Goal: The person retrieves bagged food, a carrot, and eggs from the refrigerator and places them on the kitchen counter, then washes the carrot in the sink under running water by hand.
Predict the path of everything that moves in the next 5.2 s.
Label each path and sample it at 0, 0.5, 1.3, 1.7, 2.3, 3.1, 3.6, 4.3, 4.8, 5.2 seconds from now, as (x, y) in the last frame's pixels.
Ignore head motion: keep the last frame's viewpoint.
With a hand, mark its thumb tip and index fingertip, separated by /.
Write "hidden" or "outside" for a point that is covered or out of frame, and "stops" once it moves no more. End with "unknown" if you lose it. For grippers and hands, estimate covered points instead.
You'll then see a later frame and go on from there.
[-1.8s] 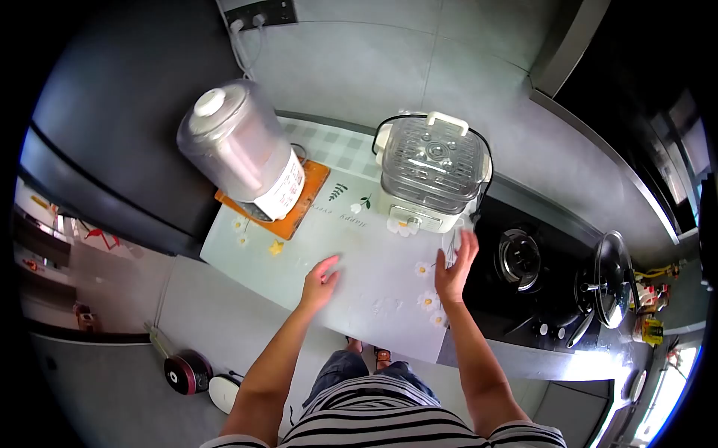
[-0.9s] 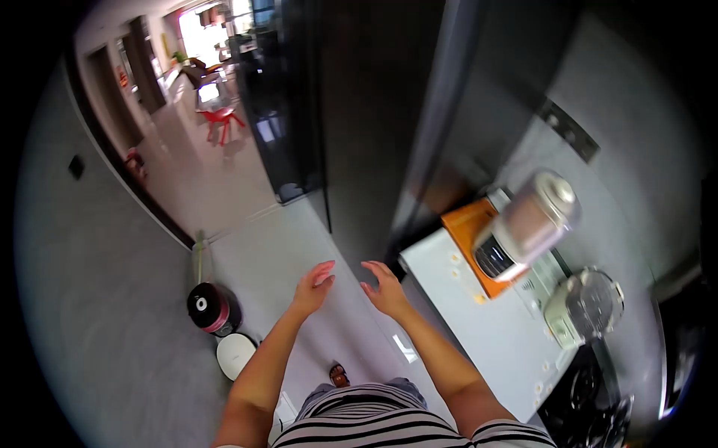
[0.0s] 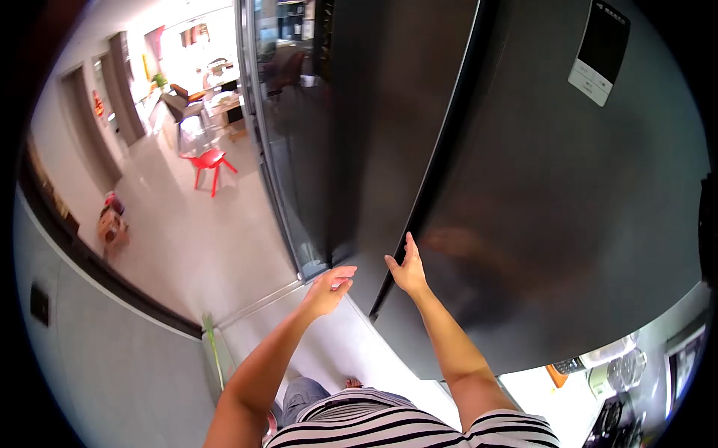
dark refrigerator door with shelves: (550, 202) (570, 246) (554, 289) (530, 431) outside outside stops
left hand: (349, 282)/(352, 269) (346, 246)/(358, 237) (338, 293)/(363, 284) (325, 345)/(354, 350) (343, 370)/(370, 377) (388, 365)/(415, 363) (406, 339)/(434, 324) (465, 291)/(483, 277) (484, 268)/(495, 254) (500, 259)/(501, 246)
right hand: (389, 257)/(412, 233) (400, 249)/(410, 231) (336, 306)/(339, 306) (341, 388)/(363, 415) (354, 435)/outside (395, 409)/(422, 417) (411, 384)/(433, 376) (467, 306)/(494, 297) (519, 255)/(538, 261) (531, 262)/(532, 264)

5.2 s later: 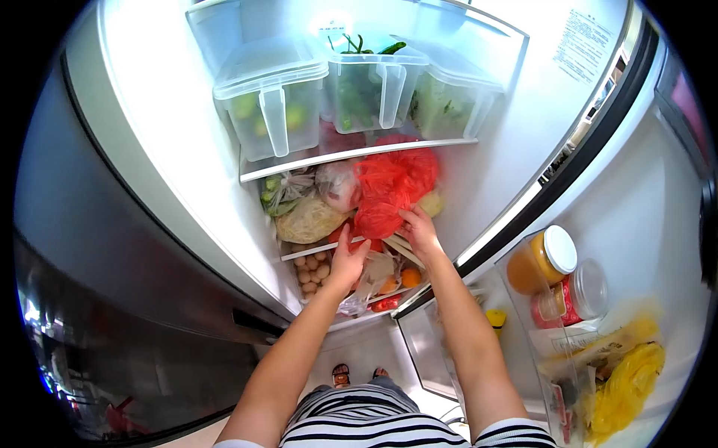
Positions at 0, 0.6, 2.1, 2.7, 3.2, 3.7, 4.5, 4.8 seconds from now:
red plastic bag of produce: (390, 190) (387, 195) (382, 325) (361, 328) (350, 302) (358, 320) (362, 334) (367, 354)
left hand: (369, 243)/(351, 224) (372, 237)/(359, 222) (384, 330)/(377, 289) (361, 322)/(362, 313) (348, 294)/(345, 286) (365, 300)/(365, 294) (377, 318)/(373, 316) (376, 347)/(372, 341)
right hand: (398, 208)/(398, 205) (407, 179)/(416, 172) (370, 306)/(379, 302) (374, 331)/(386, 306) (360, 316)/(363, 303) (362, 319)/(365, 300) (368, 332)/(380, 307) (362, 359)/(373, 336)

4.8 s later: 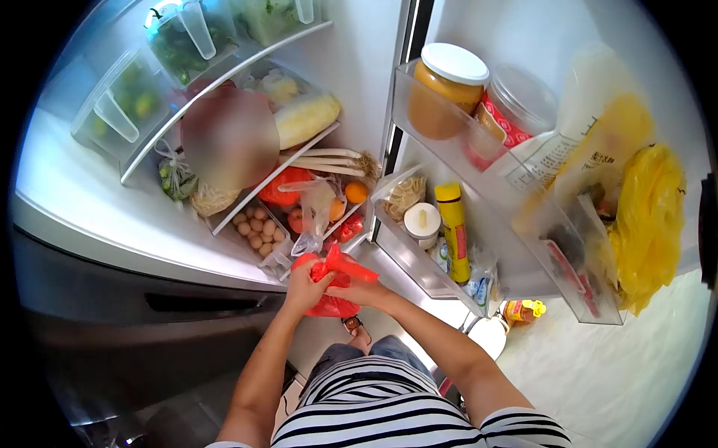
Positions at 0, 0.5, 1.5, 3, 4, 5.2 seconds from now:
red plastic bag of produce: (331, 286) (359, 320) (343, 283) (324, 248) (320, 248) (293, 233)
left hand: (334, 274)/(328, 270) (362, 317)/(354, 308) (335, 301)/(333, 301) (329, 251)/(315, 242) (328, 256)/(313, 245) (305, 243)/(288, 236)
right hand: (327, 293)/(327, 263) (374, 313)/(365, 312) (356, 293)/(351, 282) (338, 243)/(329, 235) (337, 248)/(328, 235) (308, 201)/(307, 182)

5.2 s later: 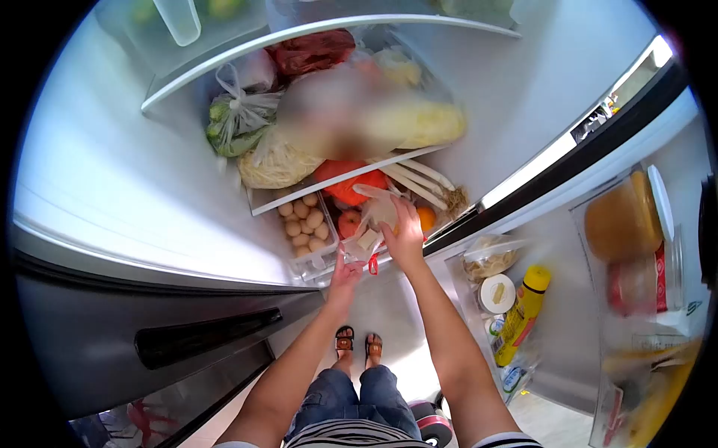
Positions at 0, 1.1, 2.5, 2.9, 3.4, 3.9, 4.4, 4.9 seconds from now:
clear bag with a pale tofu block: (372, 227) (375, 219) (330, 307) (325, 296) (318, 289) (318, 286) (318, 289) (333, 299)
clear bag of bean sprouts: (278, 160) (278, 160) (278, 160) (269, 162) (275, 161) (275, 180) (320, 198) (374, 229)
left hand: (362, 267)/(341, 246) (364, 261)/(337, 231) (325, 280)/(327, 270) (310, 283)/(302, 271) (302, 273)/(294, 261) (297, 262)/(293, 256) (298, 264)/(297, 263) (336, 280)/(311, 280)
right hand: (385, 220)/(395, 199) (399, 180)/(393, 172) (329, 206)/(315, 166) (287, 165)/(273, 131) (298, 151)/(302, 148) (287, 182)/(288, 144) (327, 210)/(337, 175) (375, 235)/(398, 215)

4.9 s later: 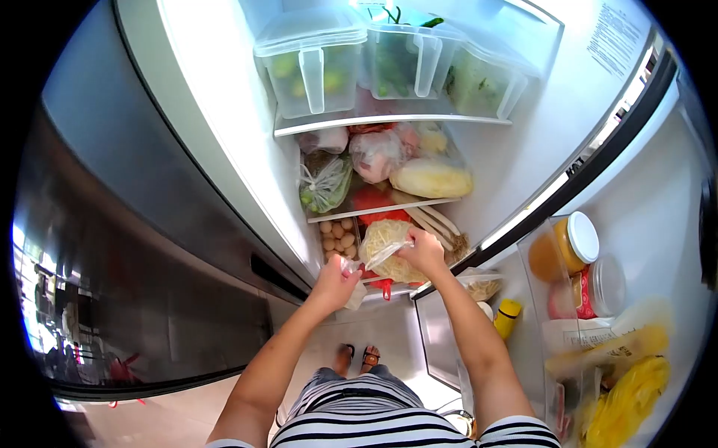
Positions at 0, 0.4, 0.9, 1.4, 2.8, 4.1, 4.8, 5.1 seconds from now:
clear bag with a pale tofu block: (353, 291) (356, 307) (351, 309) (348, 310) (348, 371) hidden (330, 381) (339, 353)
clear bag of bean sprouts: (393, 250) (394, 292) (384, 319) (380, 332) (382, 381) (371, 389) (364, 384) (369, 364)
left hand: (361, 273)/(344, 271) (370, 289)/(355, 267) (376, 310)/(375, 302) (364, 315)/(364, 320) (389, 370)/(390, 370) (385, 371)/(385, 371) (371, 371)/(372, 372) (368, 352)/(369, 354)
right hand: (392, 252)/(410, 242) (394, 290)/(406, 282) (377, 313)/(393, 313) (381, 335)/(395, 330) (388, 379)/(396, 374) (387, 374)/(382, 366) (372, 376)/(374, 373) (377, 357)/(379, 354)

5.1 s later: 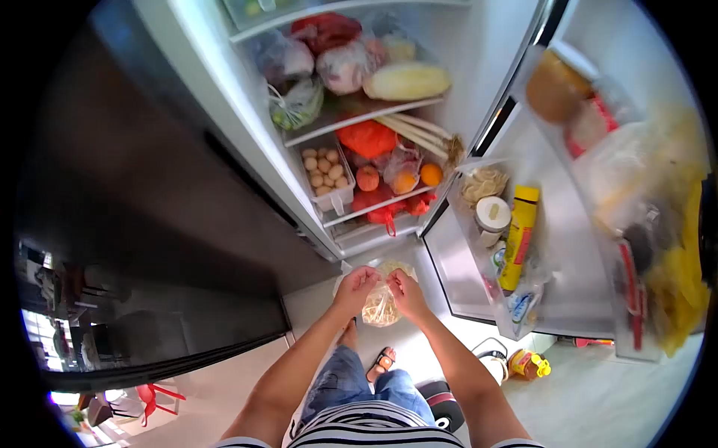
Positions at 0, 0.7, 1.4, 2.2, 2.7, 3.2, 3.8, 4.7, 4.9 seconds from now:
clear bag with a pale tofu block: (342, 284) (368, 276) (381, 272) (406, 347) (508, 403) (576, 342) (611, 257) (661, 164) (654, 146)
clear bag of bean sprouts: (381, 297) (396, 270) (402, 277) (442, 346) (519, 420) (597, 387) (637, 283) (662, 182) (658, 162)
left hand: (376, 277)/(378, 280) (385, 269)/(386, 266) (386, 265)/(386, 266) (434, 338)/(435, 333) (532, 401)/(534, 399) (589, 330)/(587, 328) (621, 242)/(619, 241) (662, 153)/(662, 152) (655, 137)/(656, 136)
right hand: (389, 284)/(390, 281) (397, 269)/(397, 271) (405, 272)/(405, 276) (459, 338)/(450, 346) (547, 406)/(536, 414) (612, 374)/(603, 382) (645, 273)/(642, 281) (665, 172)/(664, 178) (660, 152)/(660, 157)

